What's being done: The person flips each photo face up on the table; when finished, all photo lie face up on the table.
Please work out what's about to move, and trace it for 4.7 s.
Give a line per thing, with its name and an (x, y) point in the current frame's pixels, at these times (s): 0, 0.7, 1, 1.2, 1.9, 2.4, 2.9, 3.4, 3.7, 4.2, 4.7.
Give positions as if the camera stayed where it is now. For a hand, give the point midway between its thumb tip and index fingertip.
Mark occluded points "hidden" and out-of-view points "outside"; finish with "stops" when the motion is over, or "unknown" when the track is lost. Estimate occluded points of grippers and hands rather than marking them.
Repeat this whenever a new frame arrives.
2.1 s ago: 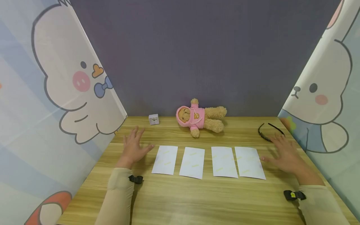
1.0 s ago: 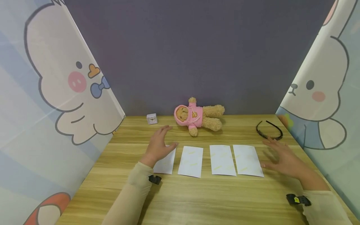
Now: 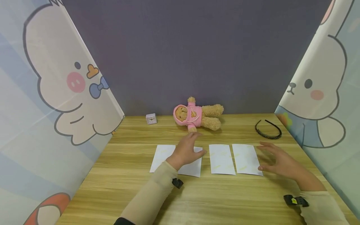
left hand: (205, 145) (224, 153) (231, 157) (234, 159) (241, 167) (246, 171) (247, 174) (248, 175) (247, 175) (248, 172) (249, 168)

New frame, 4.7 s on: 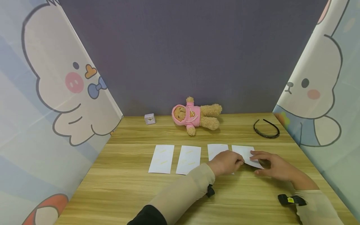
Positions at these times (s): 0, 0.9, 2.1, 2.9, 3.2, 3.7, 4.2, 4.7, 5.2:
sunset photo with white back: (247, 155) (251, 153) (255, 148) (254, 148) (254, 148) (254, 148) (254, 153) (254, 159) (254, 158)
left hand: (247, 167) (250, 160) (247, 156) (246, 159) (246, 158) (244, 158) (242, 156) stops
right hand: (255, 169) (262, 160) (267, 152) (267, 150) (267, 150) (268, 151) (270, 147) (269, 149) (271, 150)

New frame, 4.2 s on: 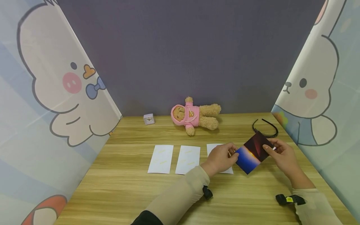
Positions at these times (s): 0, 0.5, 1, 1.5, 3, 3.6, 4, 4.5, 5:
sunset photo with white back: (253, 153) (253, 159) (253, 158) (252, 154) (251, 156) (252, 148) (255, 145) (253, 142) (253, 139)

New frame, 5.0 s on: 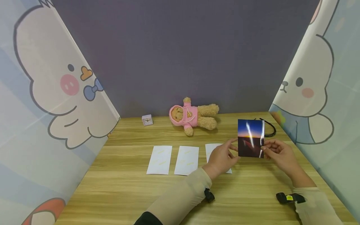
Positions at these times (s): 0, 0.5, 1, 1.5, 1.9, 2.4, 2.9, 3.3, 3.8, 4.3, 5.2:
sunset photo with white back: (251, 138) (250, 141) (249, 148) (250, 154) (249, 156) (250, 157) (249, 158) (250, 158) (251, 153) stops
left hand: (242, 149) (241, 152) (242, 162) (242, 165) (242, 168) (241, 173) (242, 169) (243, 166) (236, 163) (226, 162) (214, 169)
right hand: (267, 149) (266, 149) (264, 153) (263, 158) (263, 160) (263, 163) (263, 163) (263, 162) (261, 159) (251, 157) (225, 165)

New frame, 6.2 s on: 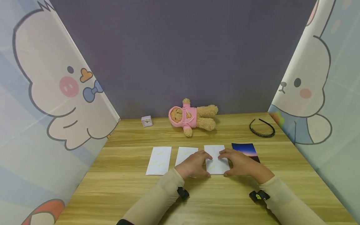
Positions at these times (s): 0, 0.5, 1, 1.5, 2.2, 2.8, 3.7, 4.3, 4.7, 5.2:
red-orange autumn photo with white back: (217, 159) (216, 160) (217, 159) (215, 156) (217, 154) (219, 151) (220, 149) (222, 146) (219, 145) (219, 144)
left hand: (212, 171) (212, 172) (213, 172) (213, 170) (213, 164) (212, 153) (210, 152) (207, 154) (206, 158) (206, 162)
right hand: (222, 170) (222, 171) (223, 172) (222, 167) (225, 167) (227, 160) (229, 157) (228, 154) (226, 152) (226, 151)

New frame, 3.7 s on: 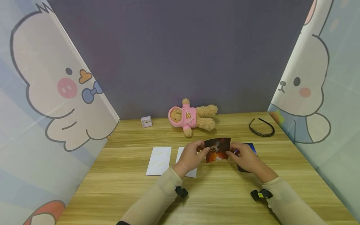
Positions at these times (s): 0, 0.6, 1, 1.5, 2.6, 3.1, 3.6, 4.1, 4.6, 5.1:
red-orange autumn photo with white back: (217, 150) (216, 148) (214, 147) (214, 147) (217, 154) (218, 160) (219, 167) (215, 153) (211, 147) (213, 142)
left hand: (209, 152) (207, 154) (205, 158) (206, 162) (204, 161) (204, 160) (205, 161) (203, 160) (206, 162) (206, 161)
right hand: (229, 157) (228, 153) (225, 152) (226, 151) (232, 144) (231, 145) (227, 154) (233, 150) (229, 151) (229, 152)

